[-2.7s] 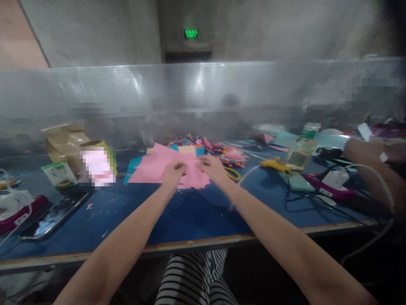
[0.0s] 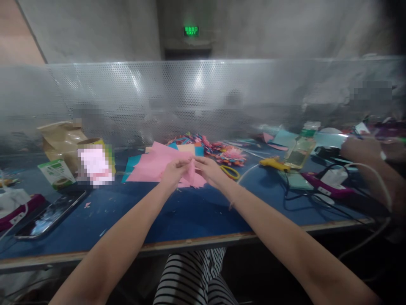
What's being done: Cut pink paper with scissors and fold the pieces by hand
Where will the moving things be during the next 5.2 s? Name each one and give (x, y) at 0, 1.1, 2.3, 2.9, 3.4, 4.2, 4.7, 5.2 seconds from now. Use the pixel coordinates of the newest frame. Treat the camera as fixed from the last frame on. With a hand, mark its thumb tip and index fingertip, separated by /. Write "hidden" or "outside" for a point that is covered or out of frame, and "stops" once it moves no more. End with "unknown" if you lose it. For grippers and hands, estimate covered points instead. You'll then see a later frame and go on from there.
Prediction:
right hand: (193, 162)/(190, 159) (197, 158)/(195, 155) (196, 159)/(197, 156) (197, 158)/(198, 155) (200, 156)/(201, 154) (198, 158)/(199, 161) (193, 163)/(196, 167) (190, 169)/(195, 169)

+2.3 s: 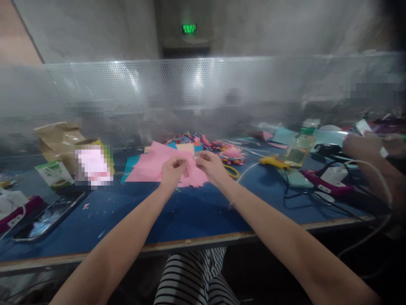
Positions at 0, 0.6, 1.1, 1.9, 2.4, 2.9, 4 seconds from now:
left hand: (187, 163)/(187, 161) (187, 165)/(188, 161) (187, 166)/(190, 162) (186, 165)/(189, 162) (185, 164)/(187, 161) (184, 163)/(186, 160) (191, 165)/(180, 156)
right hand: (195, 159)/(197, 155) (196, 158)/(197, 155) (199, 155)/(200, 153) (197, 157)/(198, 161) (192, 163)/(195, 166) (190, 169)/(194, 168) (193, 164)/(196, 161)

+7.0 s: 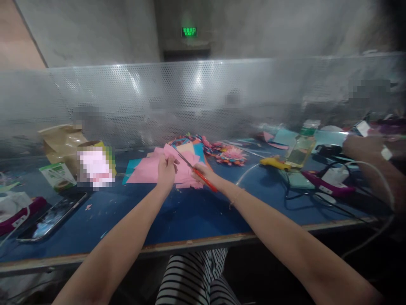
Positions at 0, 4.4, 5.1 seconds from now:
small pink paper piece: (171, 155) (179, 162) (183, 165)
left hand: (172, 155)/(173, 160) (180, 160)/(179, 164) (183, 162)/(181, 167)

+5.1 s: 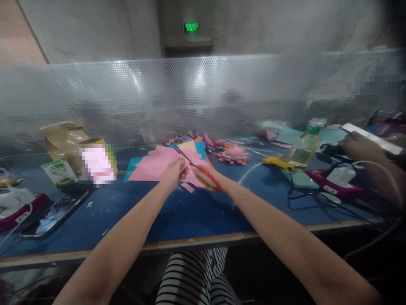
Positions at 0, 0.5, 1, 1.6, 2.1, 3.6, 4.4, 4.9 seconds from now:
scissors with red and yellow handles: (200, 164) (202, 163) (234, 168) stops
small pink paper piece: (185, 164) (185, 167) (187, 165) (192, 165) (192, 166) (191, 163) (193, 164) (194, 165)
left hand: (185, 161)/(183, 165) (184, 161)/(184, 164) (190, 168)/(188, 166) (190, 164)/(190, 166) (194, 166)/(193, 165) (192, 167)/(193, 162) (194, 169)/(191, 167) (190, 167)/(191, 162)

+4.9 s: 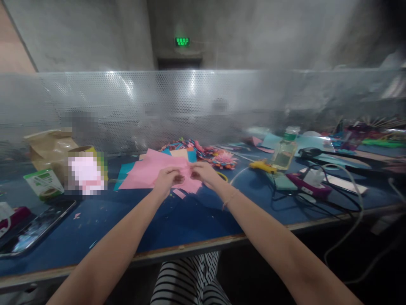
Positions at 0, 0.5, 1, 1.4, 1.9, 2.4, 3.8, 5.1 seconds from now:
right hand: (192, 171)/(188, 168) (189, 168)/(186, 164) (187, 172)/(188, 161) (186, 172)/(187, 163) (183, 175)/(185, 170) (185, 175)/(187, 171) (190, 167)/(188, 165) (183, 171)/(186, 168)

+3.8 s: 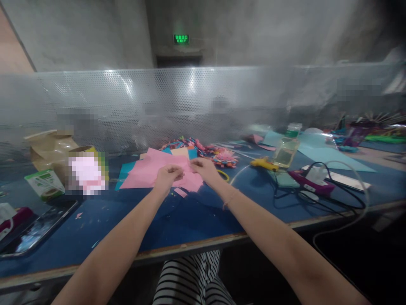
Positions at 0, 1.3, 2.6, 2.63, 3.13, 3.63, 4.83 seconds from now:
scissors with red and yellow handles: (221, 175) (221, 175) (221, 175) (221, 175) (221, 175) (221, 175) (208, 175)
small pink paper piece: (187, 168) (185, 170) (184, 165) (184, 165) (184, 168) (184, 170) (177, 171)
right hand: (191, 165)/(189, 164) (184, 169)/(187, 166) (189, 165)/(190, 163) (189, 165)/(190, 163) (195, 164)/(194, 164) (195, 163)/(195, 165) (209, 175)/(210, 175)

